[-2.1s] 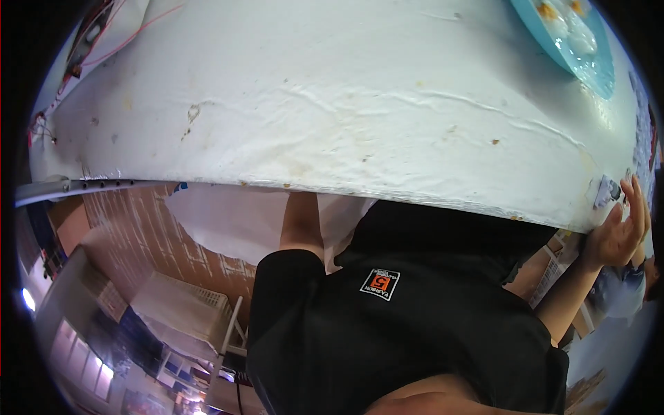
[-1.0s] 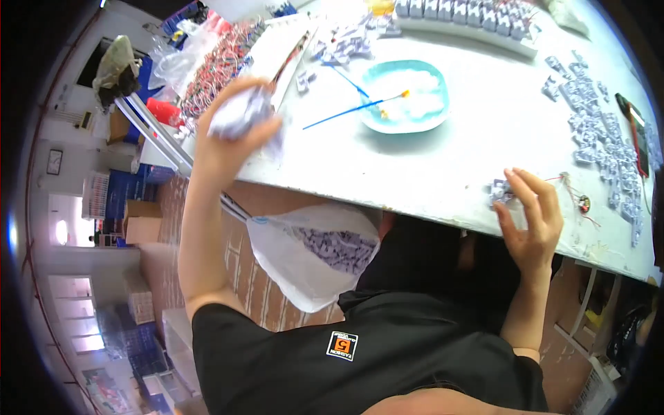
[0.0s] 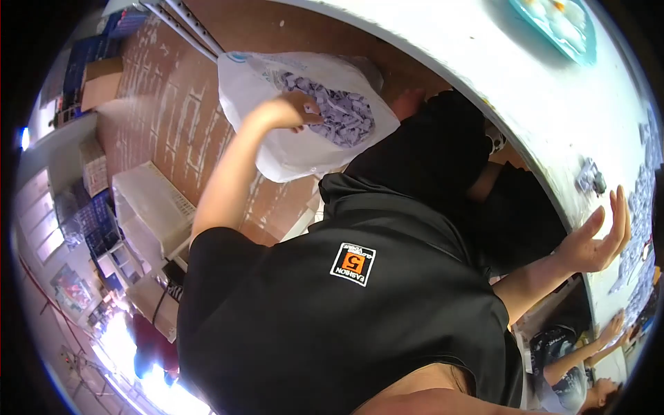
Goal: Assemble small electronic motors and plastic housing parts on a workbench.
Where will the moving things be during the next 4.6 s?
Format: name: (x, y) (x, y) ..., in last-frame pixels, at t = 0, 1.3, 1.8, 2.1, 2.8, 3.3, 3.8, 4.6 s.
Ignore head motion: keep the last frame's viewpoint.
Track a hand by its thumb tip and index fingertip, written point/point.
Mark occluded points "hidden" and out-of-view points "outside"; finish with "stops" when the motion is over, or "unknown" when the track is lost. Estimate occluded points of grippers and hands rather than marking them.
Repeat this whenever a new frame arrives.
second handful of lavender plastic housings: hidden (347, 119) (334, 118) (308, 123) hidden hidden hidden hidden
left hand: (319, 121)/(315, 108) (349, 127)/(359, 118) (337, 128)/(346, 113) (304, 129)/(313, 107) unknown
right hand: (607, 204)/(620, 193) (614, 225)/(630, 219) (612, 221)/(627, 212) (608, 208)/(625, 198) (587, 201)/(622, 203) (588, 205)/(617, 201) (592, 197)/(616, 195) outside

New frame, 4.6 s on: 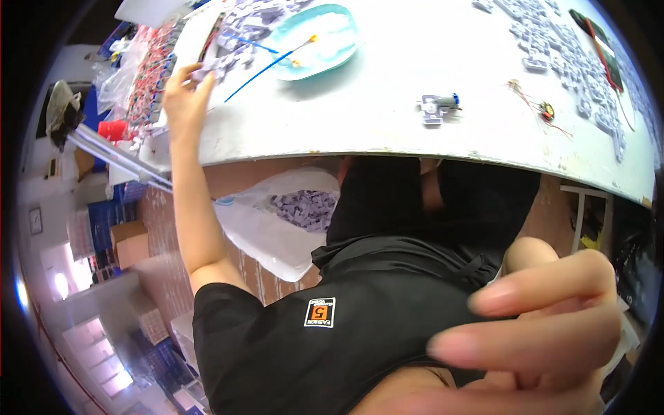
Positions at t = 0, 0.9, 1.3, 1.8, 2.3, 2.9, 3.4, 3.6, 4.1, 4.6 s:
wired motor in lavender housing: (437, 107) (427, 110) (428, 107) (427, 108) (423, 103) (443, 108) (437, 109) (439, 108) (427, 104) (429, 107)
lavender plastic housing cover: (205, 71) (385, 93) (383, 89) (404, 97) (404, 96) (393, 101) (388, 101) (389, 106) (401, 109) (416, 107)
left hand: (211, 74)/(199, 66) (382, 117)/(379, 85) (375, 111)/(374, 75) (394, 122)/(409, 86) (401, 122)/(407, 92) (389, 119)/(392, 88) (384, 117)/(383, 87) (387, 119)/(387, 90) (396, 125)/(406, 97) (410, 126)/(422, 106)
right hand: (436, 401)/(445, 391) (460, 110)/(459, 96) (454, 111)/(456, 99) (445, 123)/(451, 108) (445, 121)/(445, 107) (478, 115)/(477, 110) (470, 114)/(470, 111) (471, 113)/(470, 111) (482, 115)/(484, 109) (473, 107)/(471, 89)

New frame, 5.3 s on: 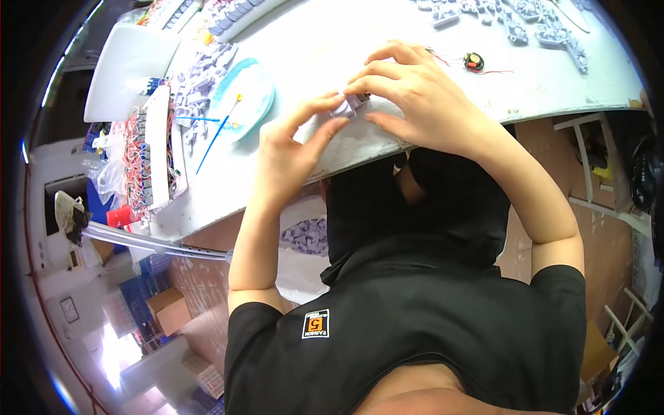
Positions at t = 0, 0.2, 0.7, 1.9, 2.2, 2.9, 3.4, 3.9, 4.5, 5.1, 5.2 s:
wired motor in lavender housing: (351, 104) (343, 95) (344, 86) outside hidden outside outside outside outside stops
lavender plastic housing cover: (342, 108) (334, 97) (336, 88) outside outside outside outside outside outside stops
left hand: (343, 126)/(339, 100) (344, 113)/(338, 87) (342, 98)/(331, 73) unknown
right hand: (375, 106)/(365, 91) (365, 95)/(351, 81) (366, 87)/(358, 73) (360, 16)/outside outside outside outside stops

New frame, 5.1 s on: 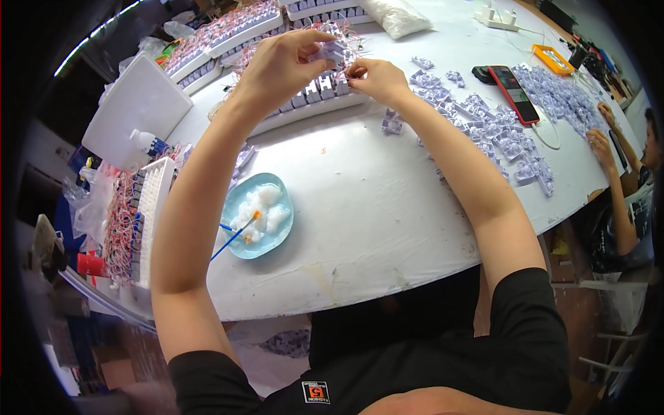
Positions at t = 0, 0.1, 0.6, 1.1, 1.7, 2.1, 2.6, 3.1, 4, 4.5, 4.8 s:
wired motor in lavender housing: (332, 51) (330, 52) (331, 54) (335, 54) (330, 53) (327, 56) (329, 60) (326, 62) (328, 28) (331, 35) (330, 36)
lavender plastic housing cover: (329, 50) (327, 51) (327, 54) (331, 53) (326, 53) (323, 56) (325, 60) (322, 63) (328, 26) (331, 32) (330, 34)
left hand: (329, 64)/(333, 38) (327, 64)/(332, 39) (328, 65)/(332, 42) (330, 64)/(334, 40) (325, 65)/(329, 41) (324, 69)/(329, 44) (326, 72)/(331, 49) (322, 76)/(326, 51) (334, 34)/(322, 19) (334, 42)/(324, 26) (334, 44)/(325, 27)
right hand: (351, 83)/(349, 75) (352, 83)/(350, 75) (352, 82)/(350, 75) (352, 83)/(349, 75) (351, 85)/(346, 76) (351, 84)/(348, 77) (349, 83)/(351, 77) (353, 80)/(350, 76) (359, 77)/(348, 73) (353, 66)/(347, 68) (359, 66)/(359, 71)

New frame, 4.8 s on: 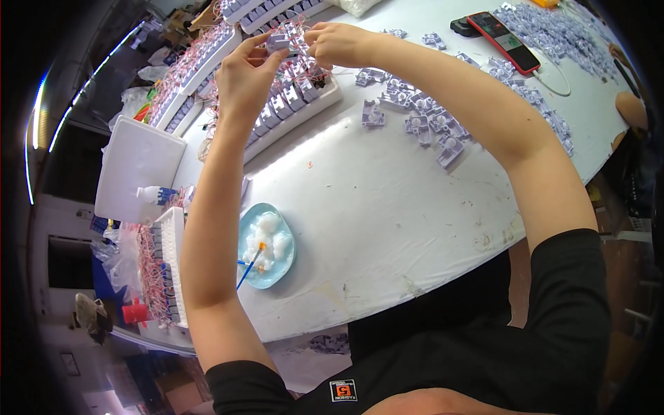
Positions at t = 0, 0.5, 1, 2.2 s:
wired motor in lavender housing: (280, 43) (288, 19) (299, 58) (315, 66)
lavender plastic housing cover: (276, 43) (282, 18) (296, 56) hidden
left hand: (284, 52)/(269, 38) (288, 25)/(272, 16) (303, 61)/(287, 51) (321, 74)/(309, 78)
right hand: (325, 61)/(328, 65) (318, 75)/(301, 85) (336, 69)/(317, 70) (330, 65)/(325, 61)

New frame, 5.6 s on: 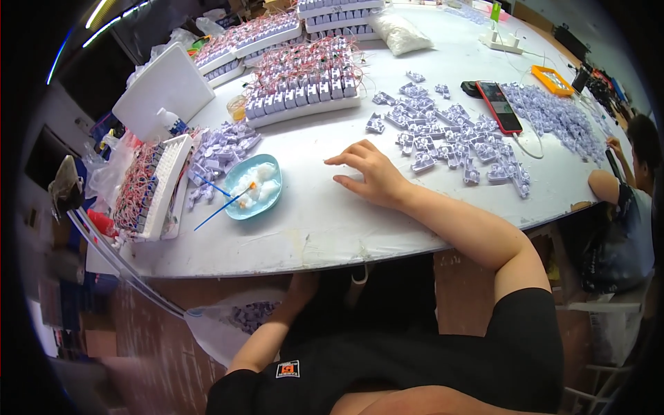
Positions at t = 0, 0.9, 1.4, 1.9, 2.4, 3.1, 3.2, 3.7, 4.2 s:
right hand: (339, 178)/(330, 162) (415, 271)/(394, 267) (407, 268)/(382, 261) (400, 248)/(376, 248) (374, 242)/(352, 244) (369, 224)/(350, 225) (365, 220)/(346, 223) unknown

